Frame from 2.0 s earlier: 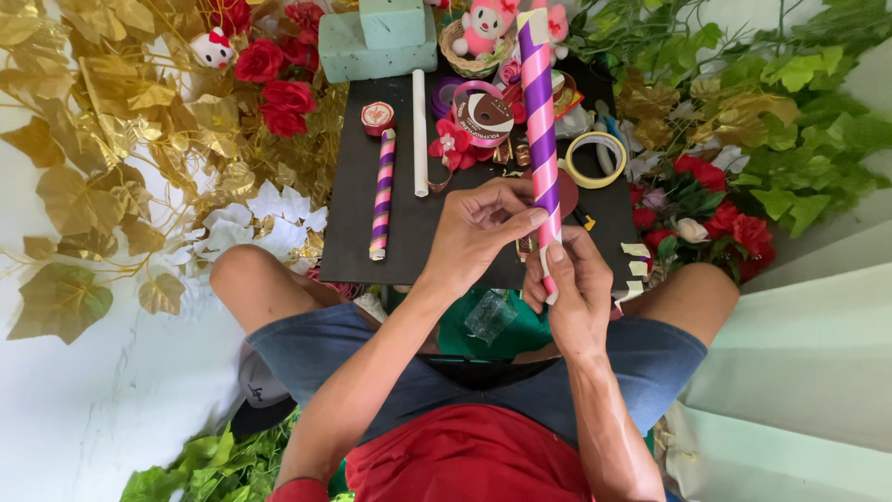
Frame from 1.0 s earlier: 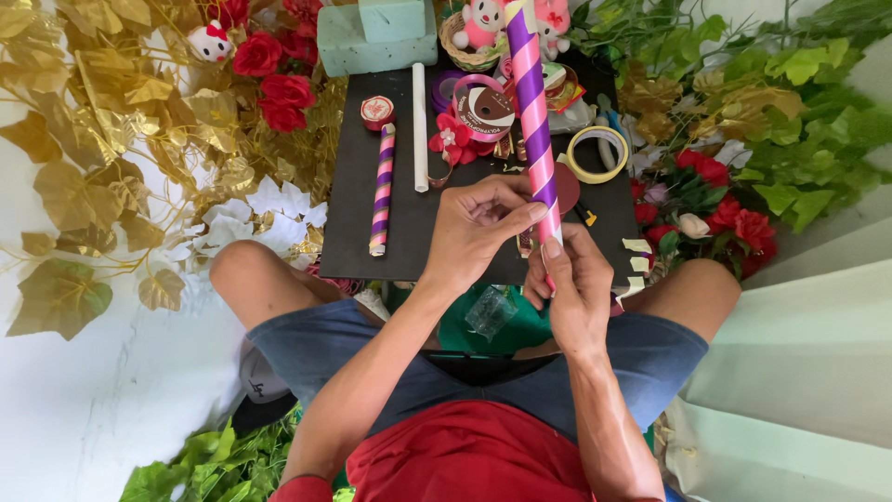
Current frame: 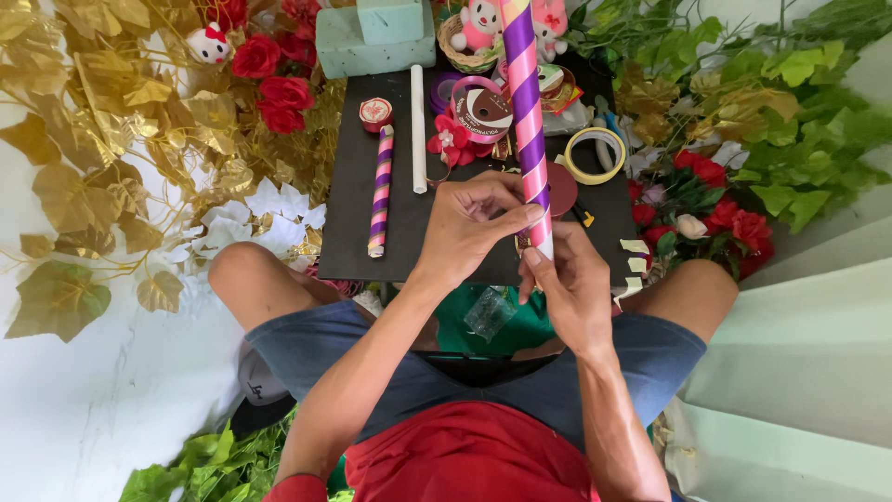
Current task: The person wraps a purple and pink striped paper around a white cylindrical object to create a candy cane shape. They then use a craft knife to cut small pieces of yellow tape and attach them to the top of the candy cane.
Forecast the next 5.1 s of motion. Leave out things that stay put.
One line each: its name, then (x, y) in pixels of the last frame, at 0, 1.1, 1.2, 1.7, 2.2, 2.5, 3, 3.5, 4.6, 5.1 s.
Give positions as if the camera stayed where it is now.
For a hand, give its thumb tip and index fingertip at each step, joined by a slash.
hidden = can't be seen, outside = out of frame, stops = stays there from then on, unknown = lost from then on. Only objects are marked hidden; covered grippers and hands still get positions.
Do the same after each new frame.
pink and purple striped paper tube: (531, 142) (544, 155) (552, 170) (547, 168) (561, 155) (567, 153) (565, 139) (529, 118) (542, 115) (542, 121)
left hand: (545, 215)/(534, 213) (539, 234)/(532, 230) (542, 244)/(533, 240) (538, 237)/(531, 232) (537, 233)/(527, 233) (535, 234)/(529, 234) (534, 226)/(527, 228) (525, 208)/(514, 204) (535, 211)/(527, 210) (540, 220)/(532, 223)
right hand: (532, 252)/(528, 235) (588, 203)/(549, 181) (578, 187)/(547, 170) (522, 175)/(529, 178) (550, 155)/(546, 162) (555, 152)/(547, 161) (557, 138)/(544, 147) (551, 236)/(516, 186) (539, 240)/(519, 237) (549, 247)/(515, 249)

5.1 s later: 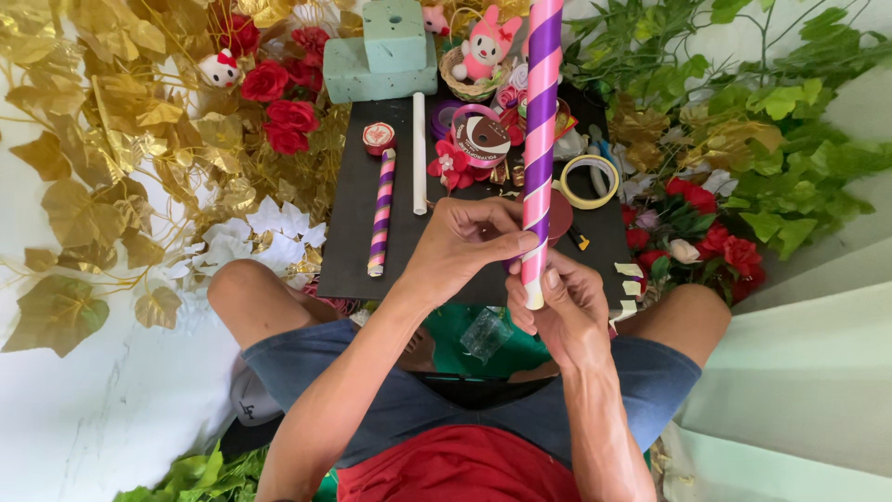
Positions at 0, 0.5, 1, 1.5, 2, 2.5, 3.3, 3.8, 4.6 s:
pink and purple striped paper tube: (539, 151) (518, 146) (533, 146) (537, 144) (521, 143) (508, 142) (489, 154) (430, 229) (458, 220)
left hand: (537, 244)/(530, 246) (525, 236)/(514, 240) (529, 246)/(519, 253) (526, 248)/(513, 256) (526, 252)/(513, 252) (524, 252)/(514, 253) (526, 283)/(479, 218) (508, 220)/(482, 231) (483, 198)/(479, 237)
right hand: (546, 270)/(513, 271) (505, 279)/(496, 277) (530, 276)/(507, 283) (529, 281)/(506, 286) (580, 250)/(529, 230) (509, 258)/(512, 217) (536, 237)/(519, 218) (515, 231)/(504, 205) (551, 202)/(552, 207)

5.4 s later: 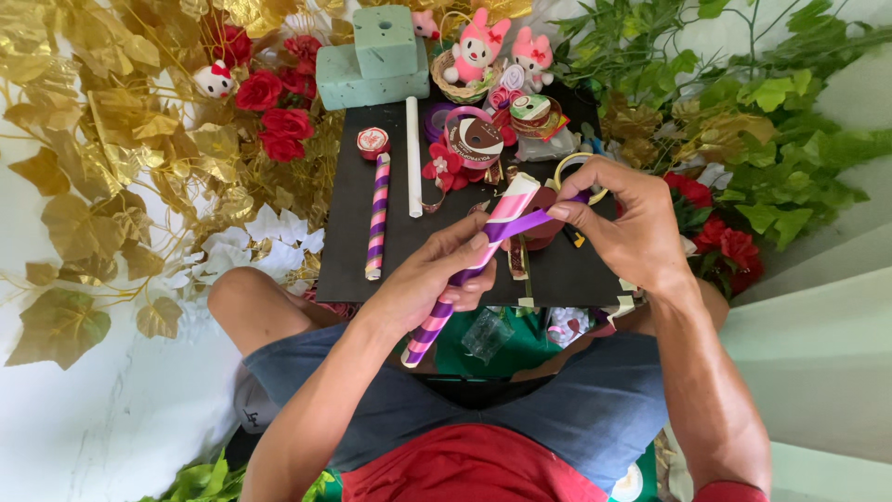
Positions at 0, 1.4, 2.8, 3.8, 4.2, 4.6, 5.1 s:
pink and purple striped paper tube: (470, 269) (469, 288) (477, 288) (475, 300) (472, 305) (466, 297) (466, 295)
left hand: (488, 240)/(511, 236) (486, 238)/(524, 228) (500, 211)/(517, 246) (495, 220)/(513, 256) (495, 227)/(524, 242) (498, 229)/(525, 236) (501, 222)/(521, 251)
right hand: (552, 203)/(560, 203) (519, 205)/(531, 201) (543, 200)/(532, 186) (525, 217)/(528, 189) (515, 222)/(517, 202) (516, 224)/(516, 210) (523, 223)/(520, 210)

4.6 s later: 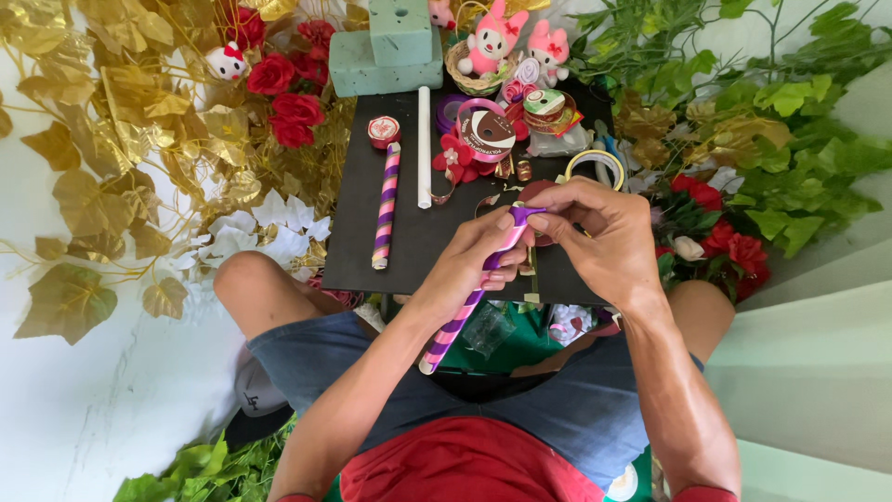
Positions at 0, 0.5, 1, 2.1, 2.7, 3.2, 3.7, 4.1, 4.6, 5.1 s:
pink and purple striped paper tube: (475, 289) (476, 286) (475, 288) (489, 262) (503, 275) (490, 294) (493, 291) (498, 280) (478, 291) (494, 289)
left hand: (510, 222)/(537, 229) (515, 214)/(533, 245) (518, 225)/(527, 252) (523, 231)/(533, 238) (542, 242)/(546, 262) (553, 276)/(546, 283) (541, 269)/(535, 291) (531, 254)/(532, 260) (540, 264)/(534, 265) (544, 261)/(538, 284)
right hand: (529, 216)/(530, 202) (536, 216)/(533, 202) (540, 225)/(549, 195) (549, 227)/(541, 229) (568, 240)/(564, 242) (577, 251)/(565, 264) (566, 256)/(549, 255) (591, 246)/(591, 234) (566, 253)/(561, 254) (566, 272)/(558, 235)

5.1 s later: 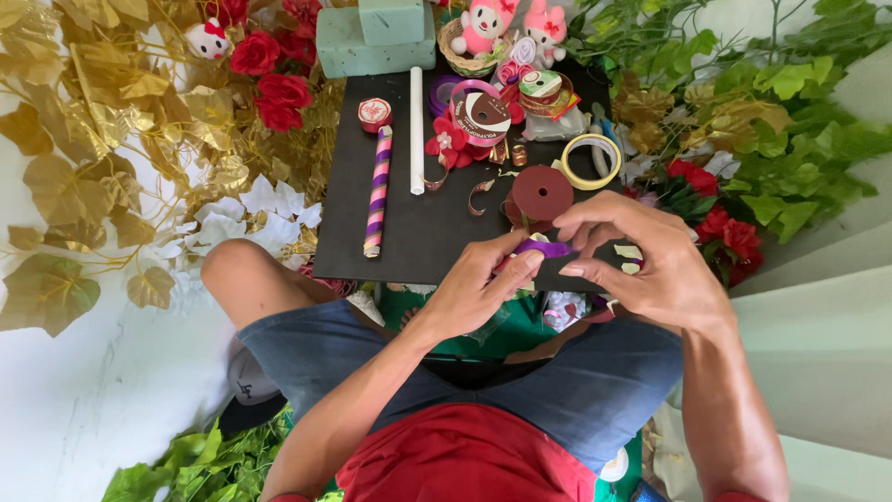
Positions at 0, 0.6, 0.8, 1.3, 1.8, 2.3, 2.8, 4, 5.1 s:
pink and purple striped paper tube: (488, 279) (488, 284) (487, 285) (466, 294) (457, 293) (458, 292) (472, 299) (464, 285) (461, 288)
left hand: (539, 250)/(533, 274) (538, 247)/(543, 281) (539, 248)/(537, 283) (542, 249)/(534, 285) (543, 247)/(529, 280) (542, 247)/(528, 282) (545, 255)/(520, 292) (541, 261)/(537, 257) (540, 274)/(538, 260)
right hand: (562, 262)/(554, 224) (563, 259)/(552, 244) (564, 271)/(562, 253) (601, 254)/(559, 256) (571, 290)/(553, 247) (613, 262)/(557, 249) (585, 269)/(570, 262) (582, 264)/(582, 240) (565, 264)/(547, 263)

